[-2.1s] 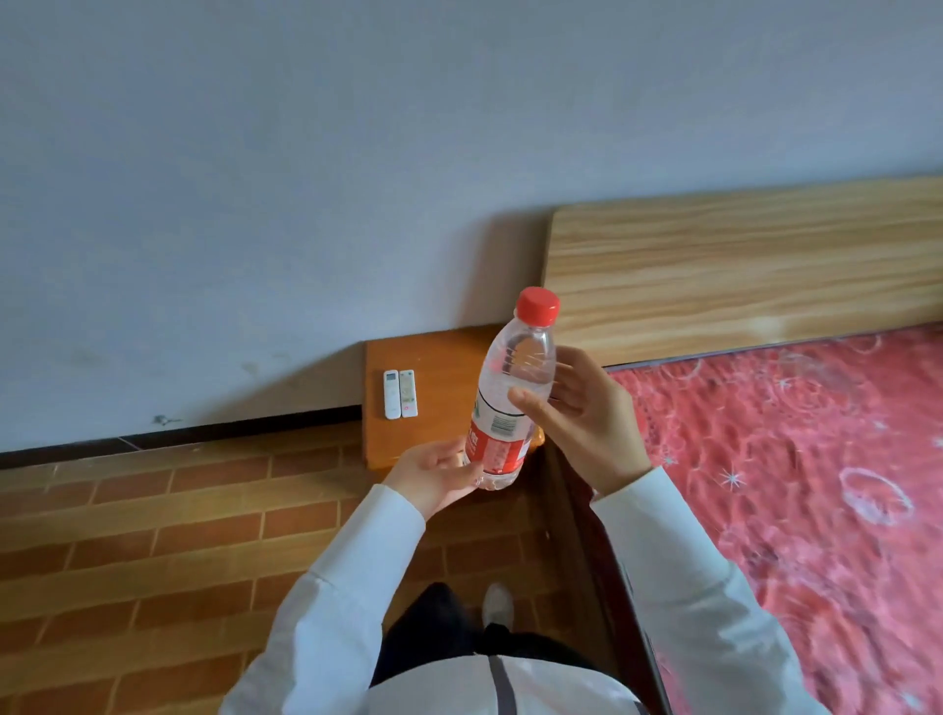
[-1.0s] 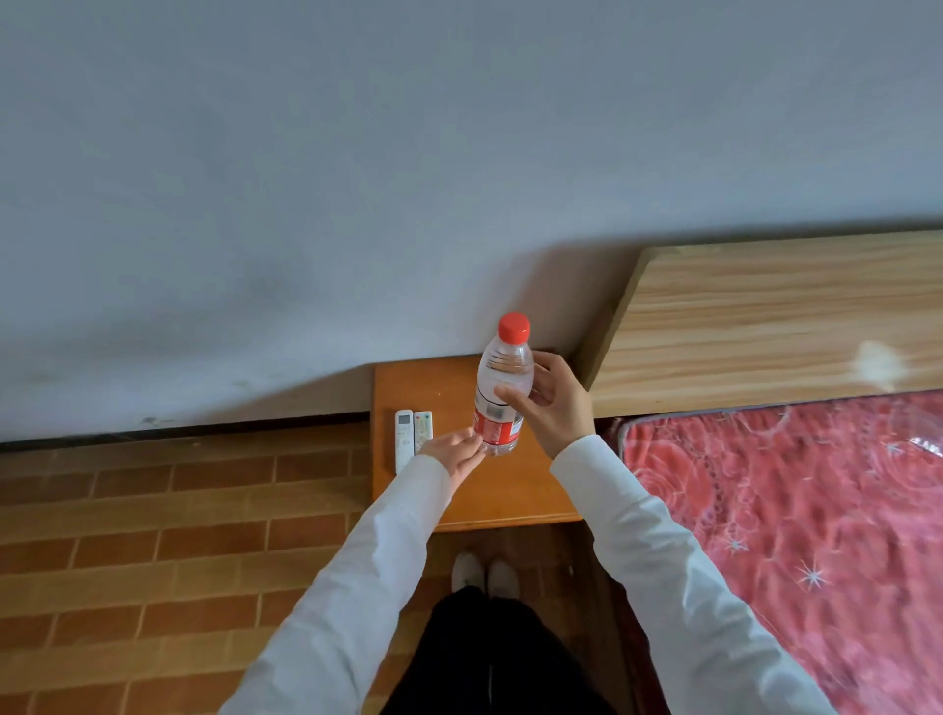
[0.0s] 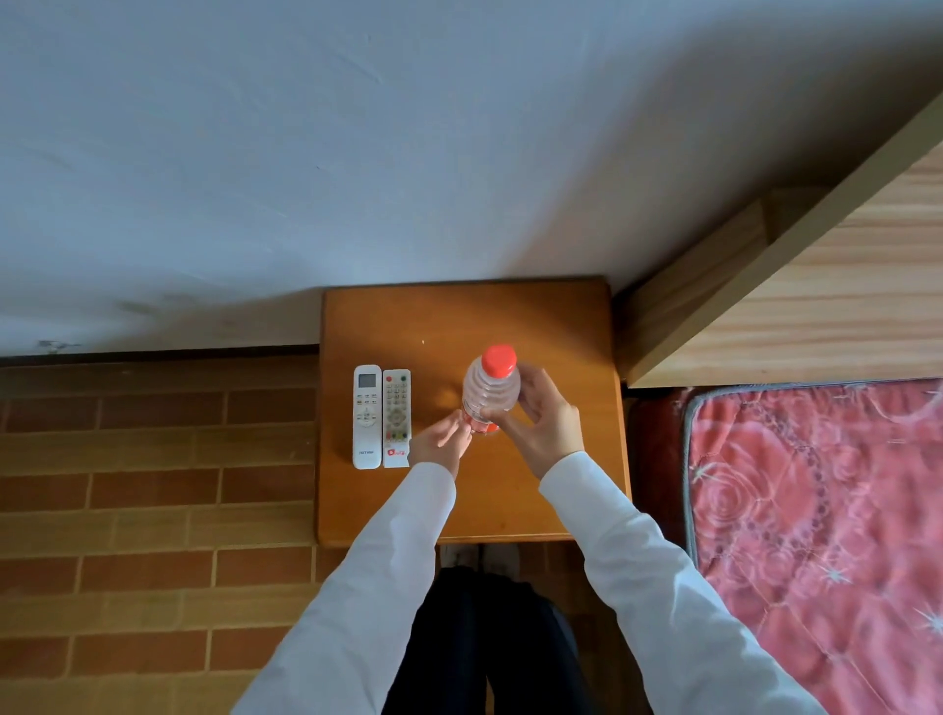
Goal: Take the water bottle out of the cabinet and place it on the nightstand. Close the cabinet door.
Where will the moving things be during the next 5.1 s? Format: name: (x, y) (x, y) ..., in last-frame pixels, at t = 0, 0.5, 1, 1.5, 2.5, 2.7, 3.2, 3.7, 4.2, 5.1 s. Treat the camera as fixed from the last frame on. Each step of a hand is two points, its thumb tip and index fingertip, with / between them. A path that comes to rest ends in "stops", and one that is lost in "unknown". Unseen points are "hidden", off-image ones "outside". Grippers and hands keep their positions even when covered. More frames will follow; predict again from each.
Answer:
left hand: (486, 432)/(472, 422) (469, 432)/(461, 414) (404, 496)/(391, 435) (248, 699)/(228, 564) unknown
right hand: (479, 414)/(506, 368) (476, 440)/(509, 380) (553, 475)/(575, 404) (665, 651)/(706, 488) unknown

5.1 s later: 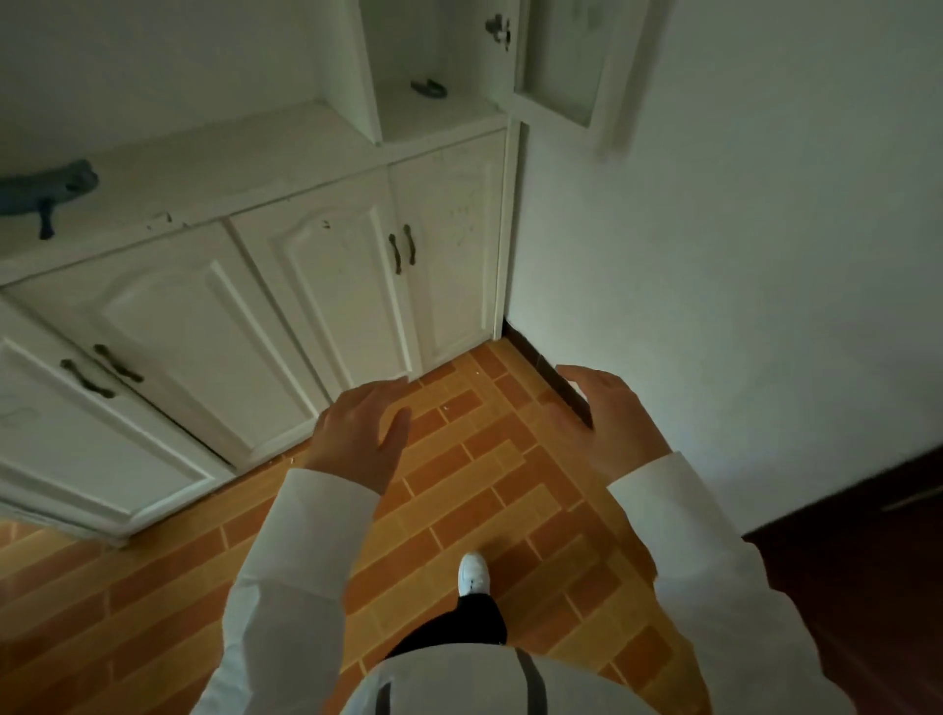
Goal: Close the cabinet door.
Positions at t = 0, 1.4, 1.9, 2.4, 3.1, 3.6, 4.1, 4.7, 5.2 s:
white cabinet door with glass pane: (569, 62) (569, 62) (569, 62) outside outside outside outside outside outside
left hand: (405, 412)/(405, 381) (520, 45)/(515, 27) outside outside outside outside outside outside outside
right hand: (548, 400)/(556, 356) (593, 28)/(600, 3) outside outside outside outside outside outside outside

